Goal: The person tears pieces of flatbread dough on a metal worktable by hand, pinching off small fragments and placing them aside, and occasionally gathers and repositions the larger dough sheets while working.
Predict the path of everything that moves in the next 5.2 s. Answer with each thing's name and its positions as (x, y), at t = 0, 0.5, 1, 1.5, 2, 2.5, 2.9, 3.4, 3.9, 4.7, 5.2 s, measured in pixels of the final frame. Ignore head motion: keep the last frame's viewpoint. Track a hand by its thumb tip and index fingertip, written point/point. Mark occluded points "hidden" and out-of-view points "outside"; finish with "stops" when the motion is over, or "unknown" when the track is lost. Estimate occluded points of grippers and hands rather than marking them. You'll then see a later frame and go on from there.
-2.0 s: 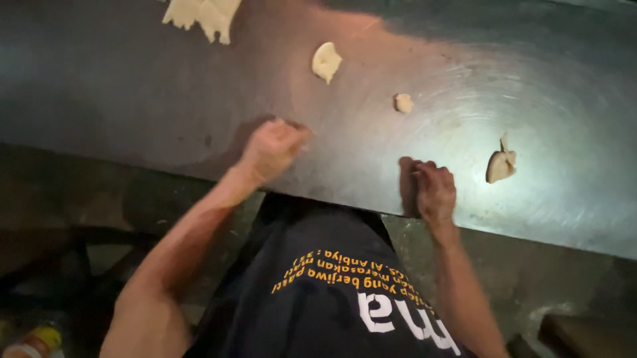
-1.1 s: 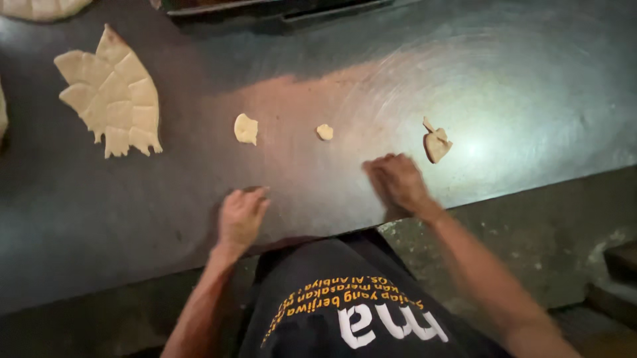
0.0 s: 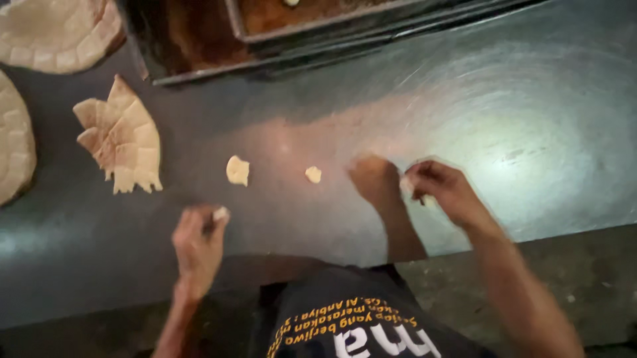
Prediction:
dough piece with thin tail: (430, 190) (430, 190) (430, 190) (401, 190) (335, 241) (349, 244) (398, 224) hidden hidden hidden hidden
small round dough lump: (314, 174) (314, 174) (314, 174) (314, 174) (314, 174) (314, 174) (314, 174) (337, 187) (340, 210) hidden hidden
tiny dough scrap: hidden hidden hidden hidden hidden hidden hidden hidden hidden (323, 205) (321, 240)

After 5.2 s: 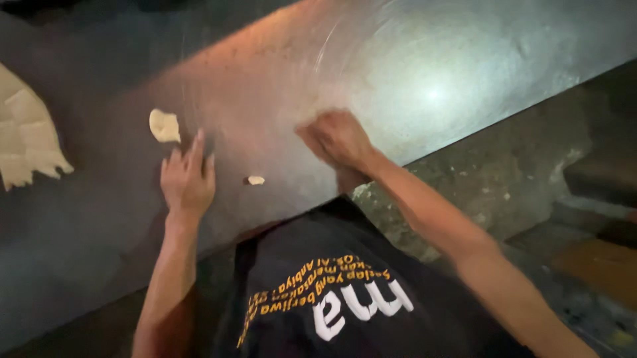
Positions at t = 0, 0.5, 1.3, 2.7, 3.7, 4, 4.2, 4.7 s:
flat torn dough piece: hidden hidden hidden hidden hidden outside (134, 169) (182, 160)
left hand: (224, 156)/(212, 130) (192, 159)/(180, 140) (193, 217)/(187, 208) (203, 136)/(195, 131) unknown
right hand: (301, 140)/(306, 140) (291, 111)/(293, 108) (325, 147)/(320, 141) (311, 101)/(307, 88) (273, 109)/(274, 94) (270, 106)/(270, 91) (204, 177)/(185, 141) (202, 183)/(183, 168)

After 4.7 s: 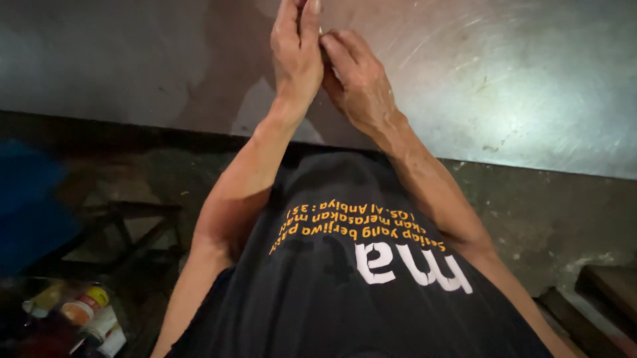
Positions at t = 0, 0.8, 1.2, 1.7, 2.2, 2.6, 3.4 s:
tiny dough scrap: (353, 93) (360, 80) hidden hidden hidden hidden hidden
flat torn dough piece: (320, 32) (362, 45) (382, 52) hidden hidden hidden hidden
tiny angular dough scrap: hidden hidden hidden (312, 41) (321, 16) stops
left hand: (311, 7)/(314, 2) (339, 38)/(328, 20) (380, 28)/(371, 20) (312, 56)/(321, 25) (293, 30)/(289, 7) (275, 20)/(268, 7) (238, 84)/(234, 64)
right hand: (323, 69)/(323, 40) (365, 86)/(365, 73) (370, 63)/(369, 51) (405, 57)/(413, 47) (383, 27)/(383, 26) outside (424, 79)/(430, 61)

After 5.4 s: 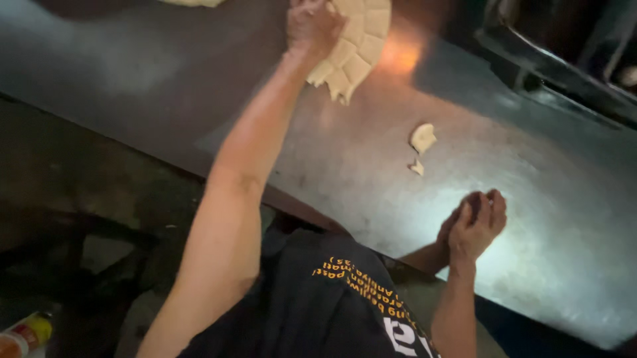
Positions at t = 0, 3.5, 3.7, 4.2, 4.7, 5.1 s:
large round scored dough sheet: hidden (472, 208) (475, 208) (499, 201) stops
triangular dough piece: hidden hidden (410, 162) (345, 194) (332, 143) (351, 163)
right hand: (467, 199)/(482, 188) (467, 231)/(472, 229) (451, 215)/(456, 213) (397, 195)/(404, 188) (345, 169)/(357, 146) (367, 161)/(366, 155)

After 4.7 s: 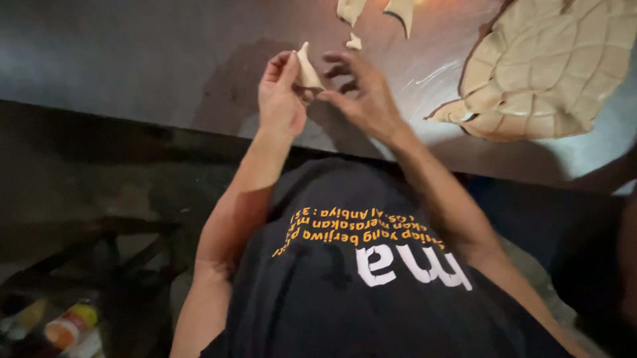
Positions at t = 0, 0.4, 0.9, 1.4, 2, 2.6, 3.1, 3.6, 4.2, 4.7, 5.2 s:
triangular dough piece: (308, 72) (336, 90) hidden hidden hidden hidden hidden hidden hidden hidden hidden
wedge-shaped dough piece: hidden hidden hidden hidden hidden hidden hidden hidden hidden (453, 17) (377, 19)
left hand: (288, 53)/(290, 52) (334, 65)/(336, 75) (335, 55)/(338, 66) (308, 73)/(303, 54) (307, 89)/(311, 77) (289, 97)/(293, 87) (276, 81)/(274, 70) (243, 113)/(246, 99) (447, 28)/outside (454, 28)/(454, 9) (380, 24)/(371, 6)
right hand: (326, 94)/(331, 58) (353, 80)/(350, 72) (341, 99)/(338, 80) (359, 71)/(360, 65) (355, 89)/(356, 83) (370, 92)/(368, 87) (383, 73)/(384, 69) (372, 126)/(376, 117) (477, 18)/outside unknown

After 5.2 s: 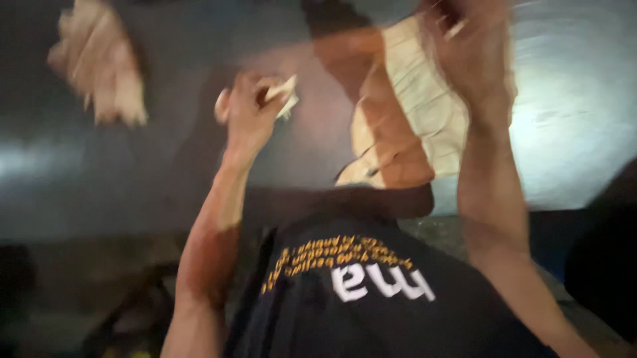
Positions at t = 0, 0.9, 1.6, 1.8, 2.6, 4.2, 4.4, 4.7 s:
wedge-shaped dough piece: (282, 89) (279, 162) hidden hidden hidden hidden hidden hidden
narrow dough strip: hidden hidden hidden hidden hidden (354, 175) (361, 164) (352, 183)
left hand: (286, 93)/(272, 81) (270, 122)/(263, 117) (240, 177)/(241, 167) (244, 159)/(236, 156) (224, 198)/(224, 189) (308, 152)/(305, 134) (359, 167)/(353, 150) (351, 184)/(336, 178)
right hand: (425, 15)/outside (273, 175)/(268, 166) (286, 175)/(283, 174) (279, 133)/(276, 127) (297, 185)/(294, 178) unknown

